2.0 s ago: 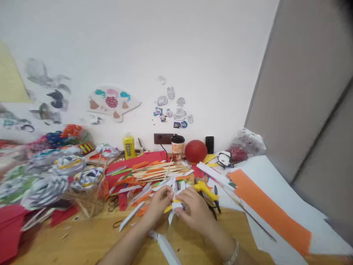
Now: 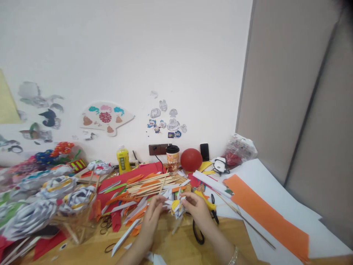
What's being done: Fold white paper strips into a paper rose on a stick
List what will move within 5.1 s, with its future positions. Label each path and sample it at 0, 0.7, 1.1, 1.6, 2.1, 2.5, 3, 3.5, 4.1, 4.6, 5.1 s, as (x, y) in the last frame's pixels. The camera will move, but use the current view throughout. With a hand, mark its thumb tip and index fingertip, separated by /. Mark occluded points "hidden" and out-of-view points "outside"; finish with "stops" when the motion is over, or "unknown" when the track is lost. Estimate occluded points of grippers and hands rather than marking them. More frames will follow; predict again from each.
white and yellow paper rose on a stick: (177, 208) (175, 210) (177, 213) (177, 215) (178, 217) (178, 216) (176, 232) (176, 233) (177, 233) (178, 236) (176, 230)
left hand: (164, 201)/(168, 201) (170, 201)/(165, 199) (173, 211)/(179, 203) (172, 208)/(174, 209) (174, 210)/(177, 204) (174, 210)/(176, 209) (178, 219)/(174, 221) (177, 219)/(175, 220) (173, 220)/(173, 224) (173, 223)/(174, 227) (172, 211)/(175, 211)
right hand: (181, 199)/(180, 196) (180, 204)/(179, 200) (179, 208)/(175, 206) (181, 205)/(178, 197) (179, 208)/(177, 204) (179, 209)/(178, 206) (174, 220)/(178, 218) (177, 218)/(179, 218) (178, 218)/(178, 219) (178, 222)/(177, 223) (178, 218)/(175, 220)

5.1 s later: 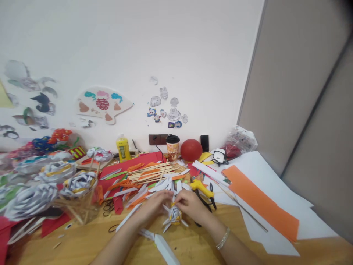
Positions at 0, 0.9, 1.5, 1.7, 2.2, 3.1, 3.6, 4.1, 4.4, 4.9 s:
white and yellow paper rose on a stick: (175, 214) (172, 211) (171, 211) (171, 212) (171, 211) (172, 198) (170, 196) (176, 189) stops
left hand: (172, 197)/(174, 197) (171, 196)/(168, 200) (170, 194)/(168, 199) (170, 195)/(168, 199) (169, 195)/(168, 199) (165, 185)/(166, 189) (164, 183)/(163, 189) (169, 187)/(170, 187) (169, 191)/(168, 187) (169, 193)/(168, 196)
right hand: (177, 204)/(174, 205) (172, 208)/(171, 208) (171, 211)/(168, 204) (171, 212)/(167, 205) (172, 213)/(168, 205) (183, 186)/(181, 180) (177, 193)/(175, 189) (183, 184)/(180, 191) (183, 183)/(182, 194) (179, 186)/(177, 193)

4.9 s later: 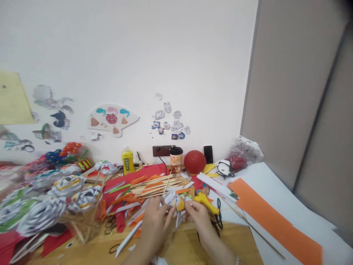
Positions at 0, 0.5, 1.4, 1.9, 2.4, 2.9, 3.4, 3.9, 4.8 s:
white and yellow paper rose on a stick: (180, 203) (179, 203) (185, 206) (184, 204) (186, 205) (184, 205) (184, 205) (185, 205) (186, 210)
left hand: (173, 208)/(172, 212) (174, 211)/(173, 218) (177, 216)/(179, 221) (179, 218)/(181, 224) (180, 219)/(181, 224) (178, 216)/(178, 224) (178, 215)/(179, 224) (184, 219)/(181, 210) (179, 216)/(181, 225)
right hand: (184, 201)/(182, 209) (178, 211)/(183, 198) (180, 210)/(183, 199) (181, 207)/(182, 203) (181, 206)/(181, 204) (182, 209)/(181, 204) (182, 209)/(181, 205) (182, 207)/(183, 199) (182, 209)/(181, 208)

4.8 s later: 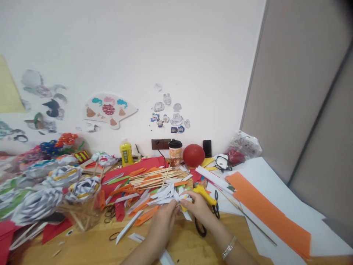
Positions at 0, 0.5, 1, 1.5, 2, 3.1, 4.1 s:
white and yellow paper rose on a stick: (184, 200) (183, 200) (183, 201) (182, 203) (182, 201) (179, 209) (178, 208)
left hand: (178, 206)/(179, 215) (177, 203)/(178, 212) (176, 203)/(178, 211) (174, 202)/(178, 200) (176, 201)/(178, 198) (176, 203)/(180, 203) (178, 206)/(178, 206)
right hand: (181, 199)/(179, 198) (180, 206)/(179, 195) (181, 202)/(180, 194) (188, 192)/(184, 188) (187, 190)/(185, 188) (179, 204)/(178, 202) (180, 202)/(180, 203)

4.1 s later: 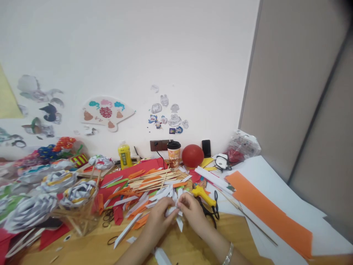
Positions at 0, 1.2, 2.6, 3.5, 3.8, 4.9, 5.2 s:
white and yellow paper rose on a stick: (177, 211) (179, 211) (176, 213) (175, 222) stops
right hand: (179, 204)/(179, 205) (178, 203)/(180, 205) (179, 203)/(178, 203) (180, 209)/(178, 210) (179, 213)/(179, 210) (176, 210)/(178, 208) (176, 209)/(178, 208)

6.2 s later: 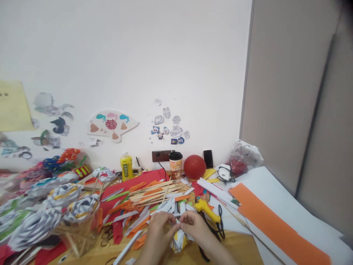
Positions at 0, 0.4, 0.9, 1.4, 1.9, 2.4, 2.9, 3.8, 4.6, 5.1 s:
white and yellow paper rose on a stick: (178, 240) (178, 241) (179, 242) (180, 245) (179, 245) (178, 248) (179, 250) (178, 247) (179, 224) (180, 226)
left hand: (179, 224)/(175, 225) (179, 225)/(176, 226) (180, 226)/(177, 226) (179, 230)/(177, 231) (174, 232)/(177, 232) (173, 235)/(177, 236) (173, 237)/(178, 239) (179, 227)/(178, 234) (178, 216)/(180, 220) (182, 218)/(179, 215)
right hand: (177, 226)/(180, 223) (178, 227)/(180, 224) (180, 229)/(181, 226) (181, 231)/(183, 229) (182, 231)/(182, 230) (182, 233)/(181, 236) (183, 233)/(181, 238) (180, 233)/(180, 236) (185, 215)/(186, 219) (186, 217)/(183, 222)

